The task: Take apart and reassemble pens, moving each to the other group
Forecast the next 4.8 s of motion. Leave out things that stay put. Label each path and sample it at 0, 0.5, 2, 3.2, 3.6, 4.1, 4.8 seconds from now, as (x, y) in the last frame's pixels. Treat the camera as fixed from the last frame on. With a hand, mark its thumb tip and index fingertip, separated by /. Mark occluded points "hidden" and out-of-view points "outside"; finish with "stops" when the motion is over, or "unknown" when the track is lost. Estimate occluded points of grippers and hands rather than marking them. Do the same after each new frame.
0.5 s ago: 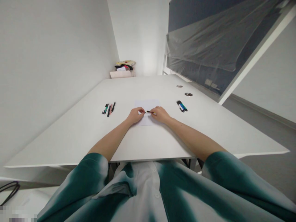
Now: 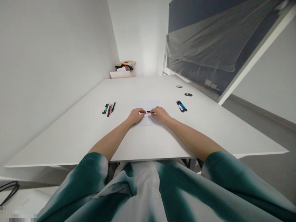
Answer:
left hand: (144, 114)/(146, 113) (144, 115)/(147, 114) (142, 112)/(143, 112) (138, 112)/(140, 112) (142, 113)/(144, 112) stops
right hand: (151, 114)/(149, 114) (151, 114)/(148, 115) (157, 108)/(154, 108) (156, 111)/(153, 111) (152, 113)/(149, 112) stops

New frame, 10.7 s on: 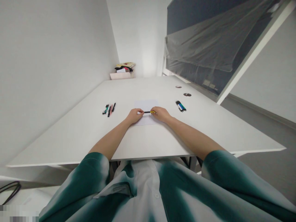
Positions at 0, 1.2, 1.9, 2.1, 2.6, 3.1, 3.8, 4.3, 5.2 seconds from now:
yellow and black pen: (151, 112) (150, 108) (152, 106) (154, 107) (161, 103) (157, 105) (157, 106) (159, 105) (149, 108)
right hand: (152, 113)/(150, 113) (155, 105)/(155, 106) (161, 99)/(154, 102) (154, 101)/(151, 107) (155, 108)/(154, 109) (152, 110)/(151, 112) (152, 111)/(151, 112) (152, 108)/(151, 109) (156, 101)/(154, 104)

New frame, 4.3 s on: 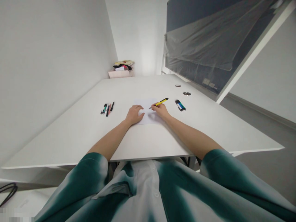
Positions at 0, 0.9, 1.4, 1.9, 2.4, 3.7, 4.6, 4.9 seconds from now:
yellow and black pen: (159, 104) (149, 107) (150, 107) (146, 113) (150, 111) (177, 104) stops
left hand: (143, 114)/(143, 109) (142, 113)/(142, 114) (142, 112)/(143, 113) (139, 112)/(141, 112) (140, 111)/(141, 106) (139, 112)/(139, 109) (138, 113)/(138, 111) (138, 113)/(138, 111)
right hand: (152, 107)/(151, 108) (156, 100)/(154, 103) (158, 102)/(155, 104) (149, 116)/(149, 114) (151, 114)/(148, 111) (177, 106)/(180, 104) (155, 112)/(155, 110) (156, 112)/(155, 110)

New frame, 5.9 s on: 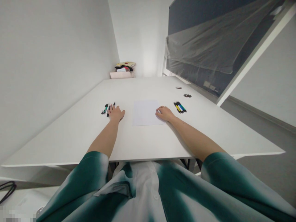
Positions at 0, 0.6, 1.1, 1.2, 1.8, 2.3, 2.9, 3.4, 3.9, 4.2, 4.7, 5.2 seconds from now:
black pen: (113, 107) (118, 108) (124, 107) (127, 106) (150, 108) (148, 109) stops
left hand: (123, 110)/(119, 107) (118, 110)/(118, 110) (121, 111)/(124, 110) (125, 109)/(128, 109) (149, 116)/(152, 115) (142, 109)/(142, 101) (141, 111)/(141, 110) (139, 109)/(138, 109) stops
right hand: (156, 113)/(156, 111) (156, 113)/(156, 111) (157, 113)/(156, 112) (157, 113)/(156, 111) (150, 109)/(150, 113) (150, 111)/(149, 112) (154, 109)/(155, 109) stops

